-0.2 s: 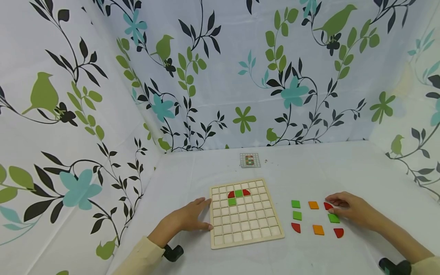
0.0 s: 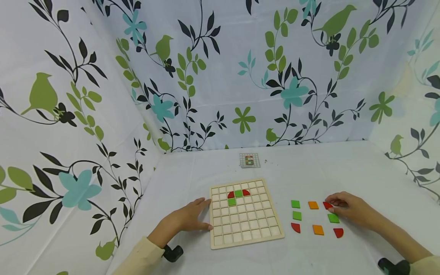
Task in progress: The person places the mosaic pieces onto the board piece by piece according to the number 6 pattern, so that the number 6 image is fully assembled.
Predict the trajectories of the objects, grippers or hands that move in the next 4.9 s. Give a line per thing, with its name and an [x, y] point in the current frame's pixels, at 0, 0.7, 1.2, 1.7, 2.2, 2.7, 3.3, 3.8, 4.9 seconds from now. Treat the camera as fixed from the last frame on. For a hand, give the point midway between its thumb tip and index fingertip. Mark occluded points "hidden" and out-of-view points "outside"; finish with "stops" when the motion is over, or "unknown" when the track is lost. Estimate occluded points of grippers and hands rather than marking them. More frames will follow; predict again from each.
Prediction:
red quarter-circle tile: [328, 205] [328, 204] [326, 203] [311, 198] [288, 195] [266, 197] [253, 204] [252, 206] [249, 207]
right hand: [323, 206] [323, 206] [321, 205] [306, 199] [284, 197] [262, 199] [249, 205] [248, 208] [244, 208]

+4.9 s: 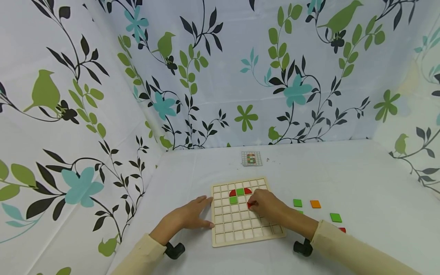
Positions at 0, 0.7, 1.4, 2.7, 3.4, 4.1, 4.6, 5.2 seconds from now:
orange square tile: [315, 204] [315, 204] [315, 204] [315, 204] [315, 204] [304, 198] [285, 194] [266, 194]
right hand: [246, 207] [259, 195] [301, 187] [310, 204] [310, 205] [299, 198] [280, 194] [262, 195]

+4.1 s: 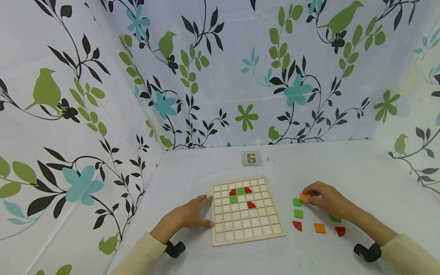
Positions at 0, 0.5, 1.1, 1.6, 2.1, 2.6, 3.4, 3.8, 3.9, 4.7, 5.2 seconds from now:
orange square tile: [304, 197] [285, 193] [266, 194] [251, 201] [246, 204] [244, 205] stops
right hand: [299, 198] [281, 194] [262, 194] [247, 200] [242, 204] [241, 206] [238, 207] [237, 207] [237, 206] [258, 188] [280, 186]

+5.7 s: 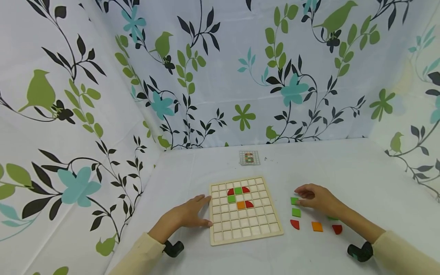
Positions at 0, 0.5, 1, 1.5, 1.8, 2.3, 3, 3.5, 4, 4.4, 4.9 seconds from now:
green square tile: [295, 201] [295, 201] [294, 201] [293, 200] [290, 198] [272, 195] [245, 198] [238, 204] [235, 206] stops
right hand: [290, 198] [291, 201] [291, 202] [289, 201] [285, 199] [268, 194] [242, 198] [234, 205] [232, 207] stops

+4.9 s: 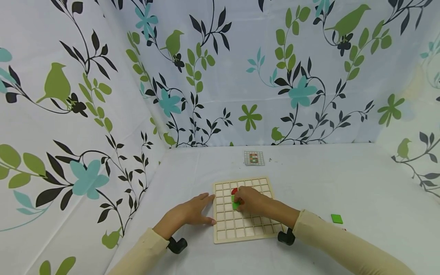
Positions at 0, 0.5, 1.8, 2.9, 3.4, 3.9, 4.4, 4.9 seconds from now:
right hand: [233, 207] [231, 209] [276, 191] [329, 210] [330, 215] stops

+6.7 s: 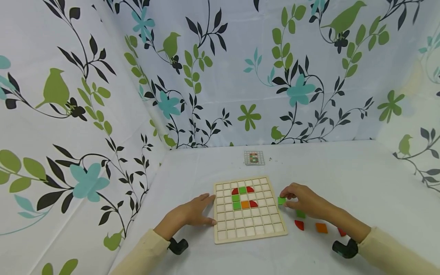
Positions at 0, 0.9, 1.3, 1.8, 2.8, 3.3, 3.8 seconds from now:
green square tile: [282, 201] [260, 210] [257, 211] stops
right hand: [277, 202] [255, 211] [253, 213] [251, 214] [250, 214] [249, 214] [252, 206]

